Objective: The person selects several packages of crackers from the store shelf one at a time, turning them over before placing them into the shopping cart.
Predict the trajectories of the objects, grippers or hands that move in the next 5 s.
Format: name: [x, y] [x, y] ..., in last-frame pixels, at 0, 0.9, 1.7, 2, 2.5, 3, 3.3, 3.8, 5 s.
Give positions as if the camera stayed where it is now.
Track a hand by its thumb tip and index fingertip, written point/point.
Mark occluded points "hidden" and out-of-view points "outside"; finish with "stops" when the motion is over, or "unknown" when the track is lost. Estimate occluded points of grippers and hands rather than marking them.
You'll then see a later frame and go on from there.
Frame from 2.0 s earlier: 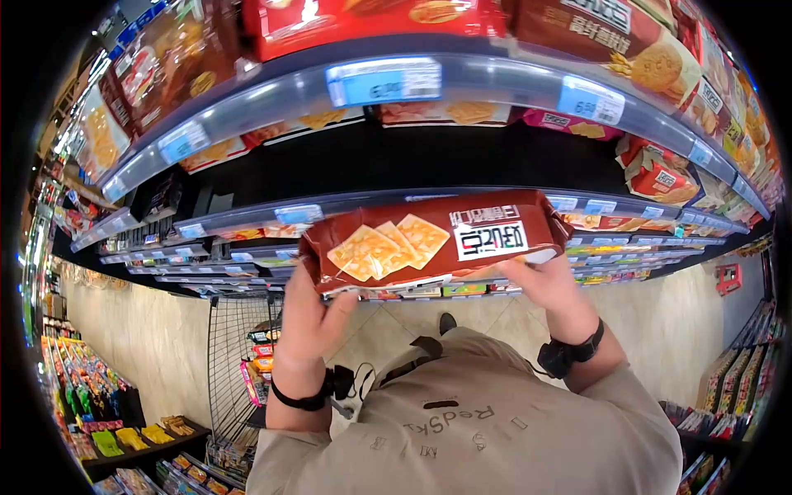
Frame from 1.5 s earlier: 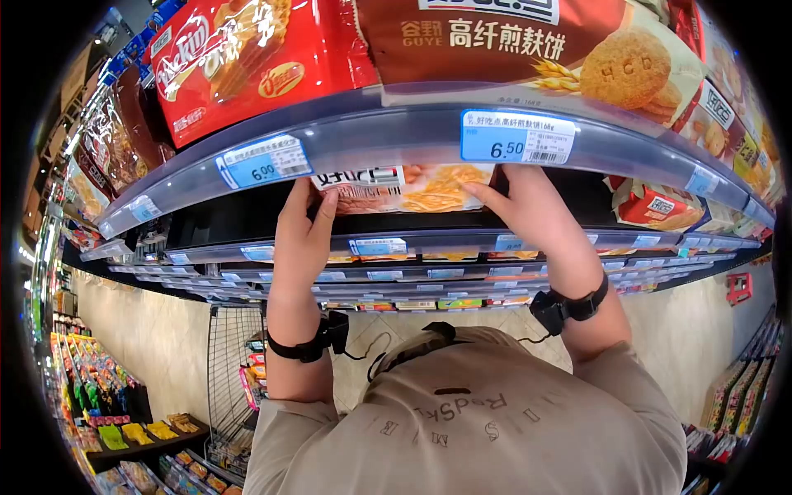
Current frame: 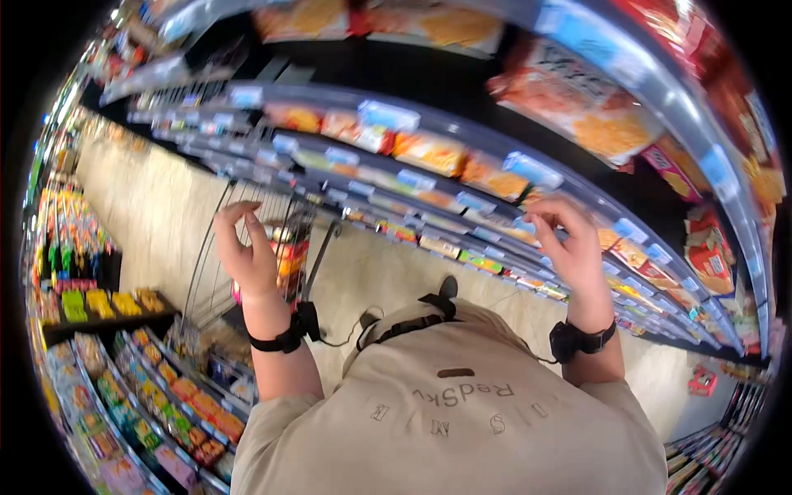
dark green cracker package: [272, 234] [272, 234] [272, 234] [272, 234] [270, 228] [273, 226] [268, 221] [223, 249] [311, 308]
left hand: [250, 212]/[253, 203] [177, 402]/[176, 399] [197, 324]/[196, 319] [242, 265]/[244, 263] [271, 231]/[275, 231] [284, 220]/[283, 240] [276, 222]/[274, 238] [209, 257]/[215, 249] [263, 308]/[255, 277]
right hand: [536, 217]/[532, 208] [217, 329]/[214, 325] [229, 248]/[233, 244] [257, 230]/[261, 226] [278, 229]/[284, 223] [278, 225]/[280, 221] [273, 226]/[276, 224] [228, 216]/[238, 210] [356, 313]/[361, 290]

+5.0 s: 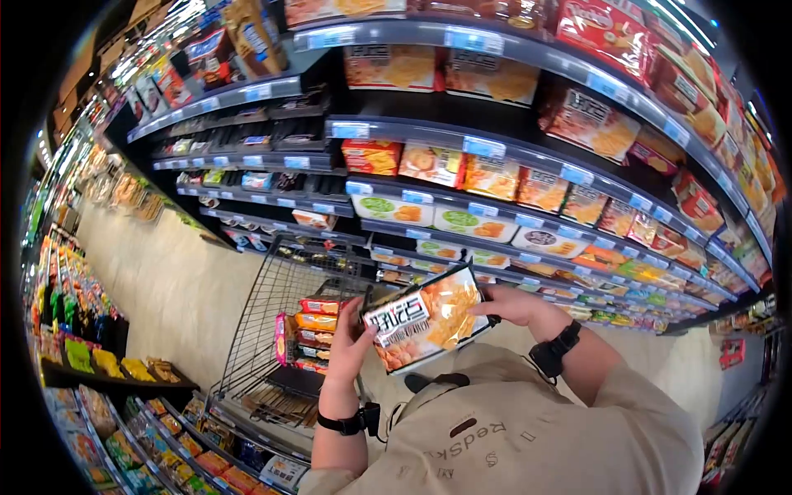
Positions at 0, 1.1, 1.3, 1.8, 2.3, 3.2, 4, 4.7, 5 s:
dark green cracker package: [424, 318] [559, 214] [546, 174] [500, 104] [498, 101] [496, 94] stops
left hand: [374, 325]/[359, 297] [514, 234]/[512, 223] [488, 190]/[489, 174] [454, 101]/[453, 97] [440, 106]/[438, 98] [453, 103]/[450, 85] [382, 286]/[359, 269] [227, 426]/[210, 418] [218, 445]/[204, 438]
right hand: [470, 312]/[462, 299] [592, 235]/[587, 229] [588, 203]/[583, 197] [547, 133]/[552, 113] [549, 131]/[547, 119] [565, 148]/[556, 126] [562, 237]/[552, 230] [362, 335]/[347, 333] [297, 372]/[285, 369]

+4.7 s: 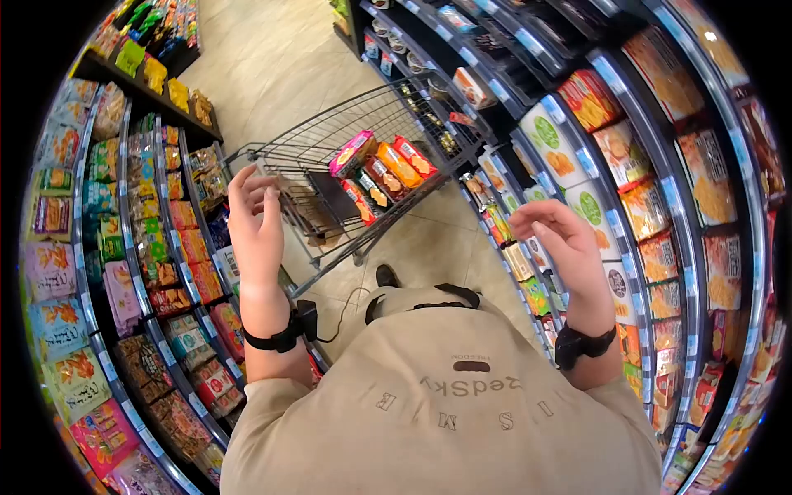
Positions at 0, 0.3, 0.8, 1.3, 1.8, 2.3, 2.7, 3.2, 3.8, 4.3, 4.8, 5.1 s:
pink cracker package: [351, 152] [351, 152] [351, 152] [351, 152] [351, 152] [350, 149] [342, 131] [352, 129] [501, 193] [599, 368] [605, 434] [643, 427]
left hand: [272, 186]/[257, 164] [229, 201]/[218, 183] [238, 202]/[227, 186] [283, 173]/[274, 167] [339, 167]/[332, 168] [335, 164]/[329, 165] [317, 150]/[310, 143] [296, 156]/[285, 128] [424, 181]/[439, 140] [588, 345]/[618, 324] [607, 420]/[630, 400] [649, 424]/[670, 405]
right hand: [535, 224]/[521, 208] [442, 195]/[426, 181] [416, 167]/[402, 159] [391, 113]/[384, 114] [372, 130]/[375, 128] [370, 139]/[369, 136] [376, 124]/[372, 117] [430, 134]/[424, 116] [561, 265]/[572, 223] [599, 422]/[611, 390] [589, 469]/[604, 452] [618, 462]/[636, 445]

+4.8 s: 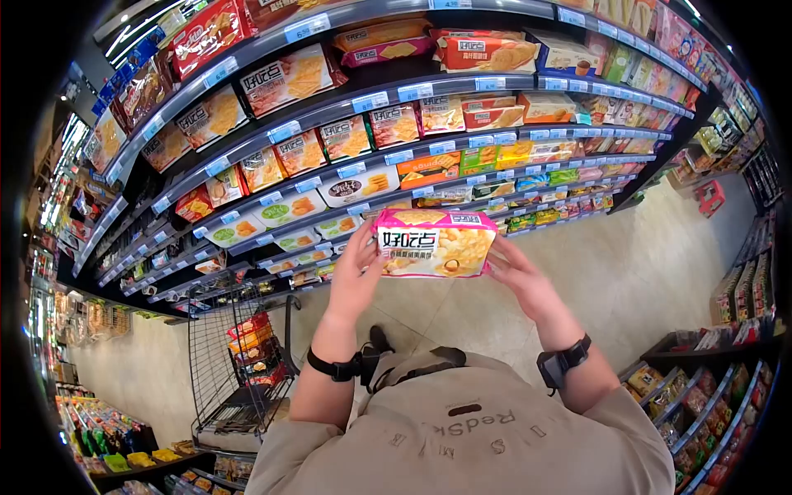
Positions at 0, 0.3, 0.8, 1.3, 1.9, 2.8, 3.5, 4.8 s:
pink cracker package: [434, 244] [426, 181] [389, 41] [381, 52] [383, 58] [383, 51] stops
left hand: [383, 254]/[368, 218] [373, 194]/[361, 156] [329, 69]/[318, 46] [335, 74]/[324, 48] [358, 77]/[357, 66] [335, 198]/[330, 183] [248, 408]/[237, 401] [235, 491]/[231, 488]
right hand: [497, 268]/[492, 234] [492, 217]/[488, 179] [449, 70]/[457, 41] [435, 70]/[437, 42] [422, 69]/[417, 56] [506, 142]/[498, 143] [401, 208]/[392, 210] [232, 349]/[231, 353]

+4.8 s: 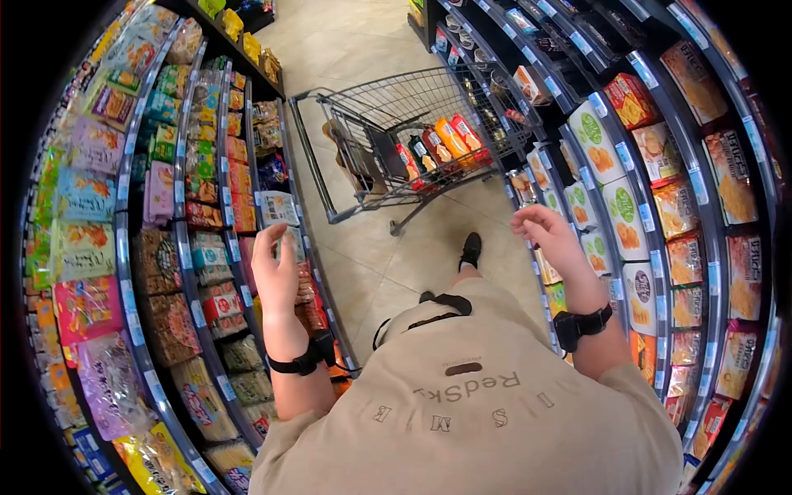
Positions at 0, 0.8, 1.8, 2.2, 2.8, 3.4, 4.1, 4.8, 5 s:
red cracker package: [468, 135] [468, 135] [470, 130] [470, 139] [477, 106] [565, 87] [656, 165] [687, 95] [678, 84]
left hand: [282, 235]/[282, 223] [435, 80]/[432, 70] [456, 110]/[449, 108] [464, 120]/[457, 123] [474, 92]/[460, 82] [559, 78]/[560, 58] [645, 128]/[662, 110] [656, 69]/[660, 60] [652, 58]/[654, 48]
right hand: [526, 222]/[517, 216] [602, 153]/[595, 148] [485, 122]/[483, 126] [479, 131]/[480, 141] [492, 113]/[486, 118] [612, 125]/[608, 112] [677, 183]/[678, 169] [708, 131]/[717, 133] [703, 121]/[707, 121]

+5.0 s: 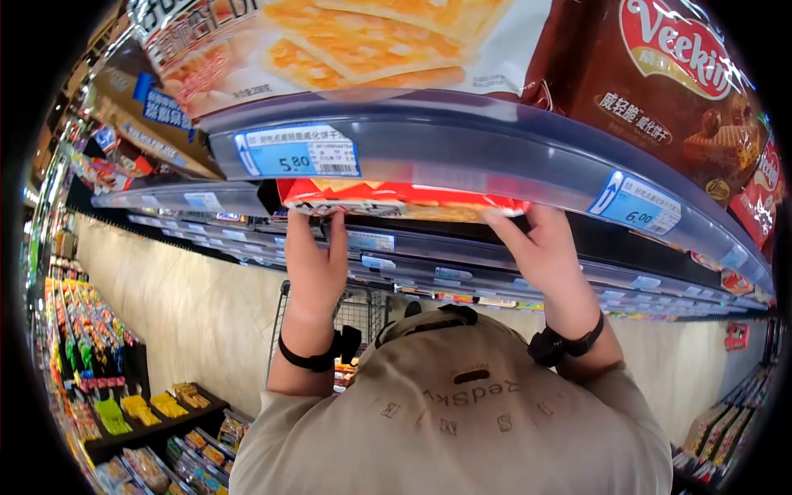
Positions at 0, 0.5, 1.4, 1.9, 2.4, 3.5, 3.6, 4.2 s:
red cracker package: [402, 200] [412, 189] [428, 169] [428, 169] [428, 169] [428, 169] [428, 169] hidden
left hand: [339, 214]/[323, 197] [339, 207]/[325, 188] [339, 183]/[333, 166] [324, 342]/[325, 329] [290, 454]/[286, 446] [294, 493]/[288, 487] [295, 486]/[289, 480] [330, 392]/[328, 387]
right hand: [489, 215]/[492, 187] [511, 234]/[514, 208] [565, 271]/[559, 247] [569, 311]/[558, 304] [482, 363]/[467, 361] [333, 441]/[321, 428] [328, 436]/[317, 422] [331, 366]/[333, 362]

